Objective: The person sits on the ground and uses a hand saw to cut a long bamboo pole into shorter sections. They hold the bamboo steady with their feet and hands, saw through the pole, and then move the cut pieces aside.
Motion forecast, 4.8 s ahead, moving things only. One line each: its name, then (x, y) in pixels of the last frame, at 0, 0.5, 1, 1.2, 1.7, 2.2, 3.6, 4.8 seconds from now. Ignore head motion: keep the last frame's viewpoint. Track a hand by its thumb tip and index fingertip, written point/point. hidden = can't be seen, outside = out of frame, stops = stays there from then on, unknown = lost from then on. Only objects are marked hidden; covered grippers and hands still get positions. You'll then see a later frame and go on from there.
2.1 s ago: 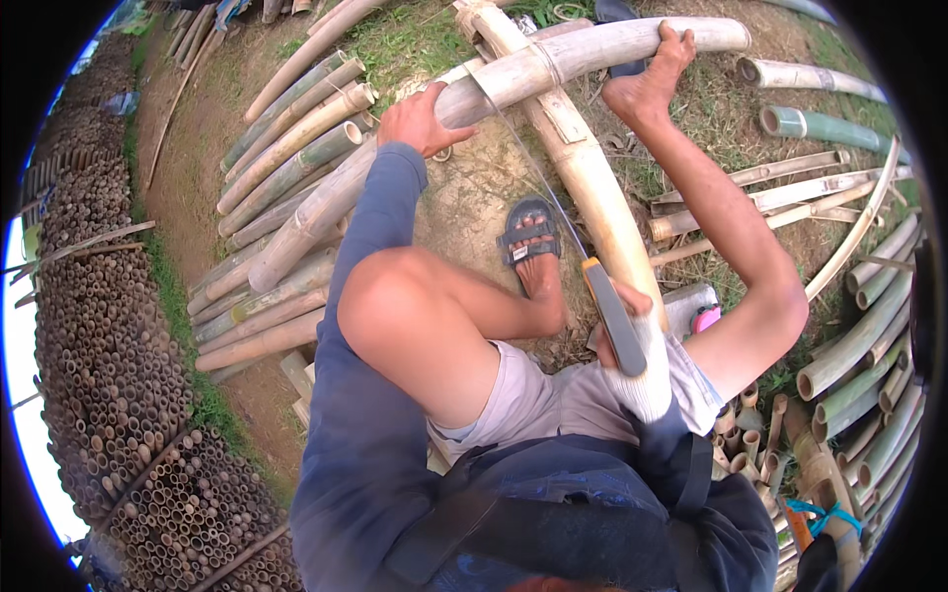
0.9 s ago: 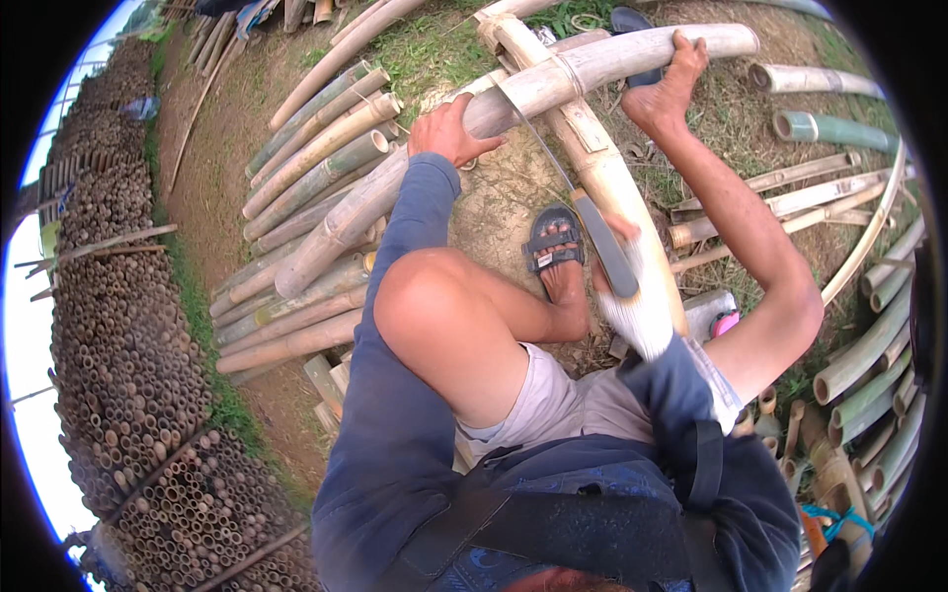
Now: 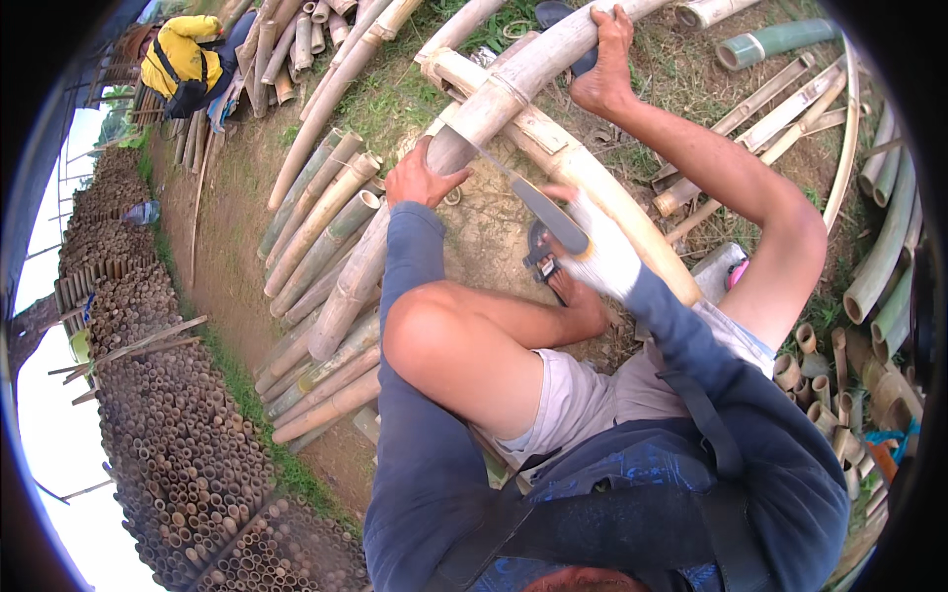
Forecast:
hand saw with grey and yellow handle: (511, 178) (473, 142) (474, 146) (497, 163) (461, 134) (478, 144) (494, 157) (507, 168)
right hand: (560, 248)/(552, 201) (520, 201)/(513, 162) (526, 199)/(516, 160) (553, 228)/(542, 187) (524, 188)/(512, 155) (536, 205)/(527, 169) (542, 218)/(535, 175) (563, 234)/(551, 193)

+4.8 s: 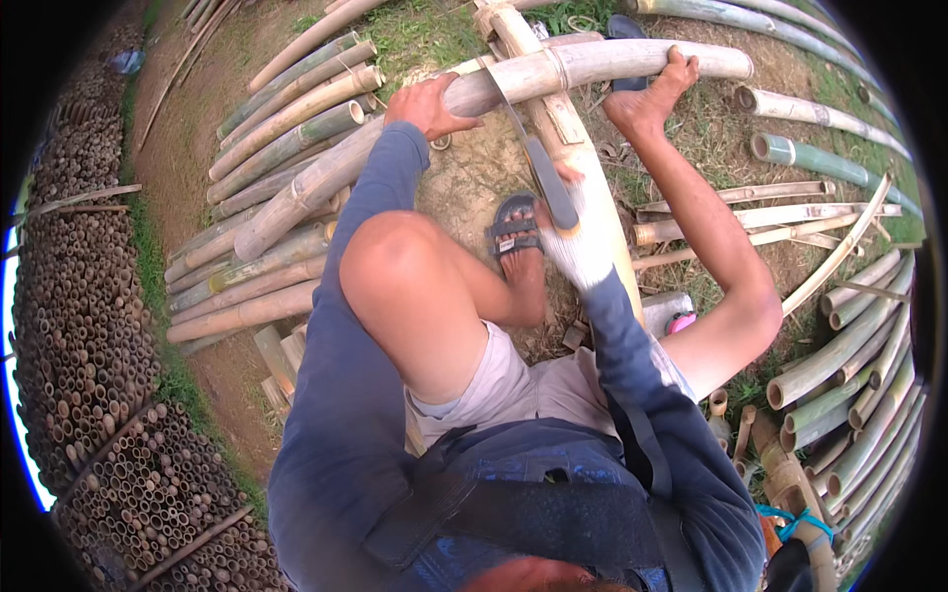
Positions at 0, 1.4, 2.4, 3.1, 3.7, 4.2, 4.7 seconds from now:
hand saw with grey and yellow handle: (526, 136) (578, 245) (504, 98) (538, 160) (535, 164) (501, 86) (508, 100)
right hand: (549, 220)/(557, 178) (596, 327)/(607, 291) (526, 169)/(532, 132) (556, 238)/(564, 200) (559, 257)/(567, 219) (529, 154)/(536, 129) (544, 189)/(553, 153)

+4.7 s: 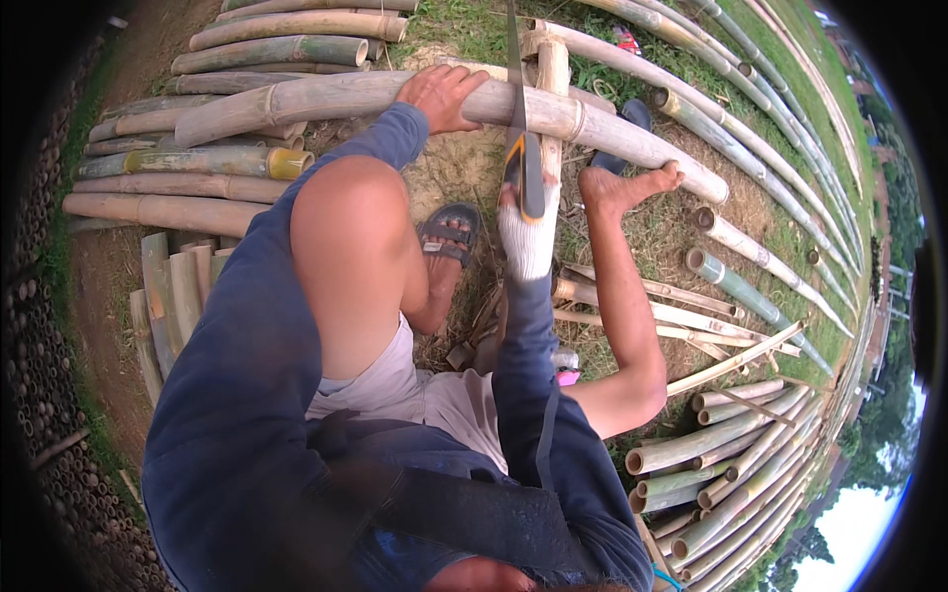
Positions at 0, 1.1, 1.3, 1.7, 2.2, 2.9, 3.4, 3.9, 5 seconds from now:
hand saw with grey and yellow handle: (520, 121) (518, 235) (518, 123) (517, 132) (541, 101) (534, 123) (529, 117) (517, 224) (514, 281)
right hand: (503, 214)/(529, 187) (507, 299)/(528, 271) (500, 196)/(523, 173) (498, 196)/(524, 174) (510, 163)/(540, 143) (506, 207)/(533, 185) (510, 185)/(535, 161) (504, 298)/(532, 269) (495, 346)/(518, 315)

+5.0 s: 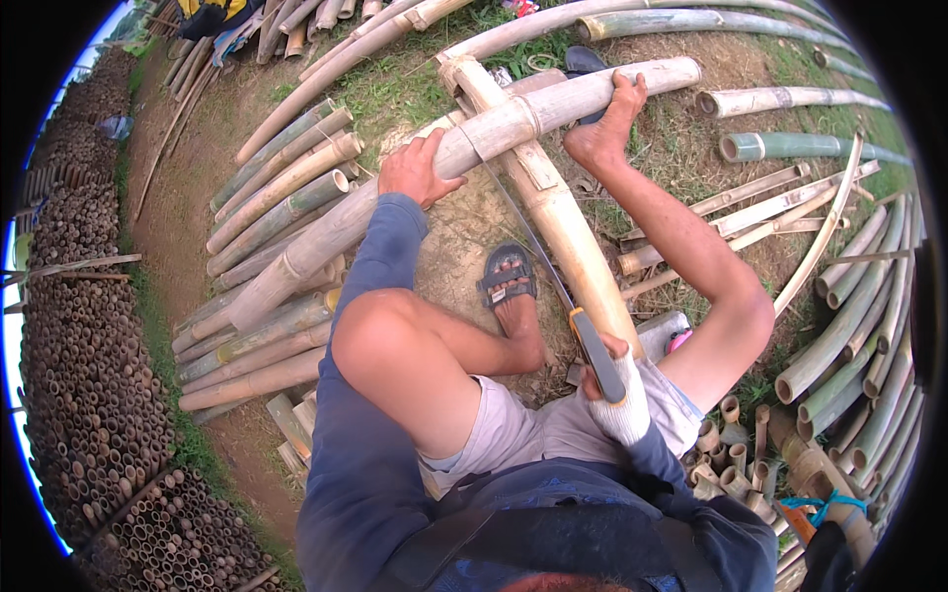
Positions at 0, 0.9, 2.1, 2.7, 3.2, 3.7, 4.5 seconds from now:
hand saw with grey and yellow handle: (563, 293) (505, 195) (555, 282) (573, 304) (518, 211) (488, 163) (534, 258)
right hand: (579, 358)/(582, 320) (522, 259)/(527, 220) (568, 359)/(577, 316) (589, 367)/(596, 332) (545, 274)/(549, 239) (512, 225)/(515, 194) (548, 325)/(554, 291)

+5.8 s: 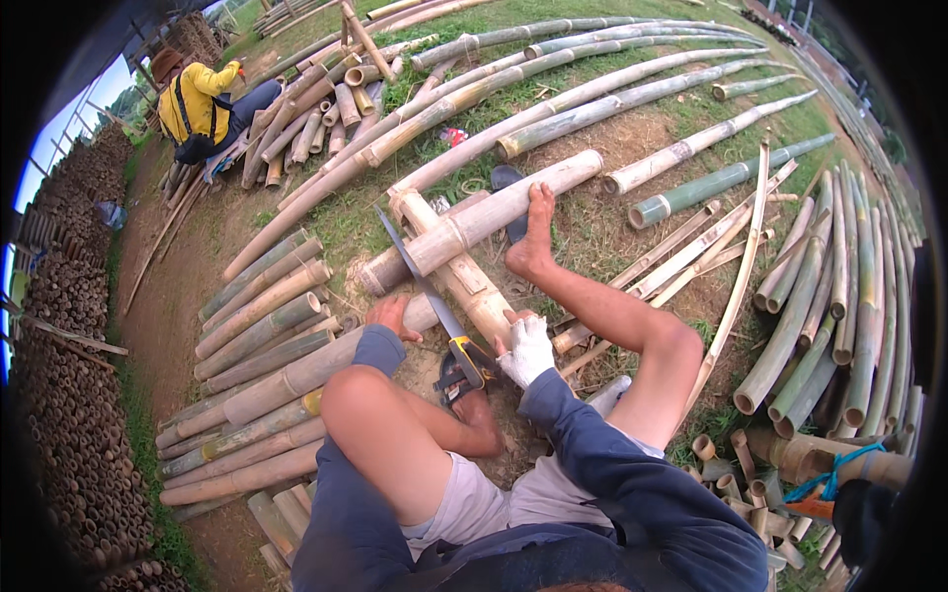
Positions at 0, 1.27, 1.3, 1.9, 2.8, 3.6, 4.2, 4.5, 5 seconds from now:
hand saw with grey and yellow handle: (432, 299) (432, 299) (432, 299) (432, 299) (432, 299) (459, 277) (728, 248) (706, 303) (702, 292)
long pale bamboo pole: (326, 363) (296, 380) (296, 380) (296, 380) (296, 380) (337, 332) (456, 231) (450, 235) (402, 261)
short pale bamboo section: (481, 221) (463, 220) (454, 216) (258, 314) (236, 351) (273, 332) stops
left hand: (417, 340)/(405, 296) (490, 231)/(460, 212) (480, 229)/(447, 209) (258, 294)/(256, 327) (331, 321)/(315, 318) (342, 368)/(323, 330) (496, 241)/(473, 199) (443, 249)/(418, 214) (372, 307)/(354, 264)
right hand: (502, 338)/(509, 311) (501, 326)/(519, 311) (500, 326)/(519, 312) (494, 319)/(514, 301) (504, 323)/(512, 296) (502, 344)/(501, 312) (721, 276)/(742, 257) (696, 323)/(714, 315) (666, 336)/(684, 335)

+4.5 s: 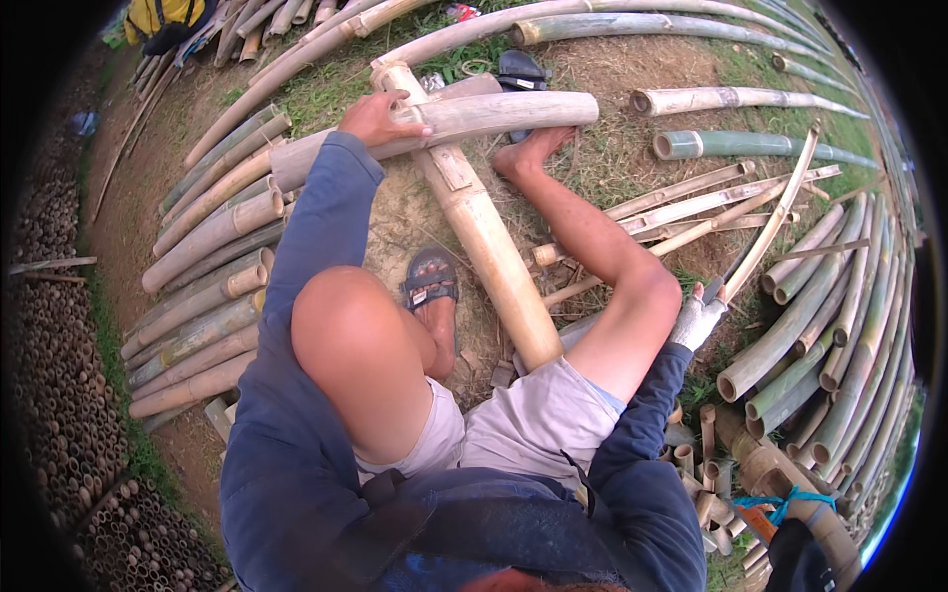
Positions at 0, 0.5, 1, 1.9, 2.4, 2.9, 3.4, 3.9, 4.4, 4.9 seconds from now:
long pale bamboo pole: (437, 121) (374, 147) (388, 137) (394, 140) (381, 141) (383, 140) (375, 150) stops
thin bamboo measuring stick: hidden hidden hidden hidden (674, 251) (645, 138) (517, 121) (480, 96) stops
left hand: (427, 136)/(402, 93) (334, 199)/(317, 148) (341, 182)/(323, 130) (345, 195)/(327, 147) (365, 177)/(350, 124) (374, 177)/(349, 128) (459, 164)/(457, 164) (398, 146)/(386, 119) (383, 139)/(384, 112) (383, 137)/(385, 110)
right hand: (701, 284)/(721, 283) (663, 284)/(681, 288) (632, 250)/(648, 248) (586, 237)/(596, 230) (682, 229)/(684, 226) (644, 132)/(646, 107) (477, 129)/(486, 114) (464, 161)/(472, 147) (495, 176)/(497, 166) (684, 243)/(696, 224)

